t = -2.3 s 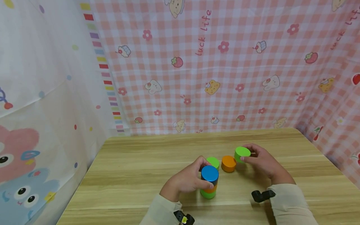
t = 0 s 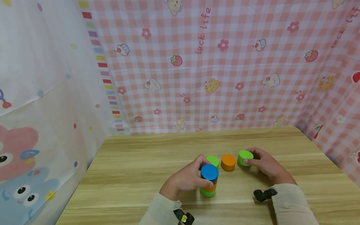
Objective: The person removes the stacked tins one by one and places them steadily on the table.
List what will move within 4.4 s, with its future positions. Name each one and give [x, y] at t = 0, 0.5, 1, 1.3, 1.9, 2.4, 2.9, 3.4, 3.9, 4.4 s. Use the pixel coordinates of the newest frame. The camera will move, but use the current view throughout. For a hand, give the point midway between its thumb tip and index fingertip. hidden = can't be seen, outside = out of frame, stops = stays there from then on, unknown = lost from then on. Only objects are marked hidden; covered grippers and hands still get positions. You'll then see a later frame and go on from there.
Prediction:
right hand: [239, 154] [240, 154] [240, 154] [240, 154] [240, 156] [239, 157] [240, 158] [241, 153] [241, 142] [230, 143]

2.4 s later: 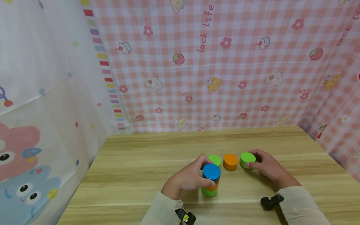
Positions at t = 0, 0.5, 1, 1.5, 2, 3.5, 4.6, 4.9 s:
right hand: [241, 157] [242, 157] [243, 152] [243, 142] [232, 142] [214, 160] [209, 168] [208, 169]

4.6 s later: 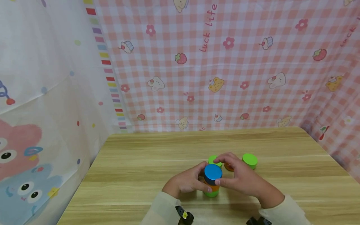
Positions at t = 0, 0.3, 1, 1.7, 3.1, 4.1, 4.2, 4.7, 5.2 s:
blue round tin: [213, 174] [213, 174] [213, 174] [216, 171] [221, 167] [226, 163] [227, 163] [230, 161] [232, 159]
right hand: [211, 168] [210, 169] [209, 170] [212, 168] [217, 163] [222, 158] [222, 158] [225, 157] [228, 155]

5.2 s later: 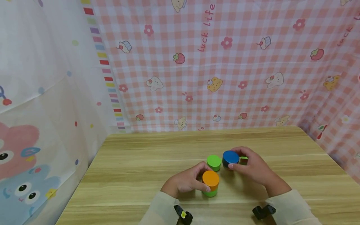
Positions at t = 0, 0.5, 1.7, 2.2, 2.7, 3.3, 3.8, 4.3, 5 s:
blue round tin: [231, 159] [235, 156] [243, 152] [246, 151] [248, 151] [250, 152] [252, 152] [255, 151] [261, 151]
right hand: [227, 155] [230, 152] [238, 149] [241, 148] [243, 148] unknown

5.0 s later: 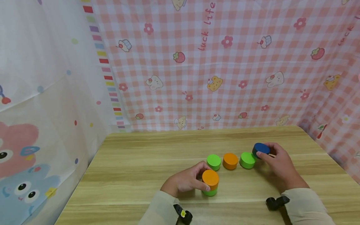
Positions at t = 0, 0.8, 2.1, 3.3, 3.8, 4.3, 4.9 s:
blue round tin: [261, 150] [265, 153] [266, 157] [265, 159] stops
right hand: [255, 146] [259, 149] [260, 152] [260, 156] [260, 153] [261, 143] [249, 140]

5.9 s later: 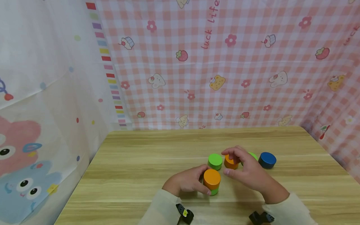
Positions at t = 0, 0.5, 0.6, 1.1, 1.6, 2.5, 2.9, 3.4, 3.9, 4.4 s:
orange round tin: [212, 179] [212, 179] [212, 179] [212, 179] [212, 179] [214, 177] [217, 174] [220, 171] [225, 167] [228, 165]
right hand: [219, 159] [213, 169] [212, 171] [210, 174] [208, 176] [210, 174] [213, 170] [216, 167] [220, 163] [224, 161]

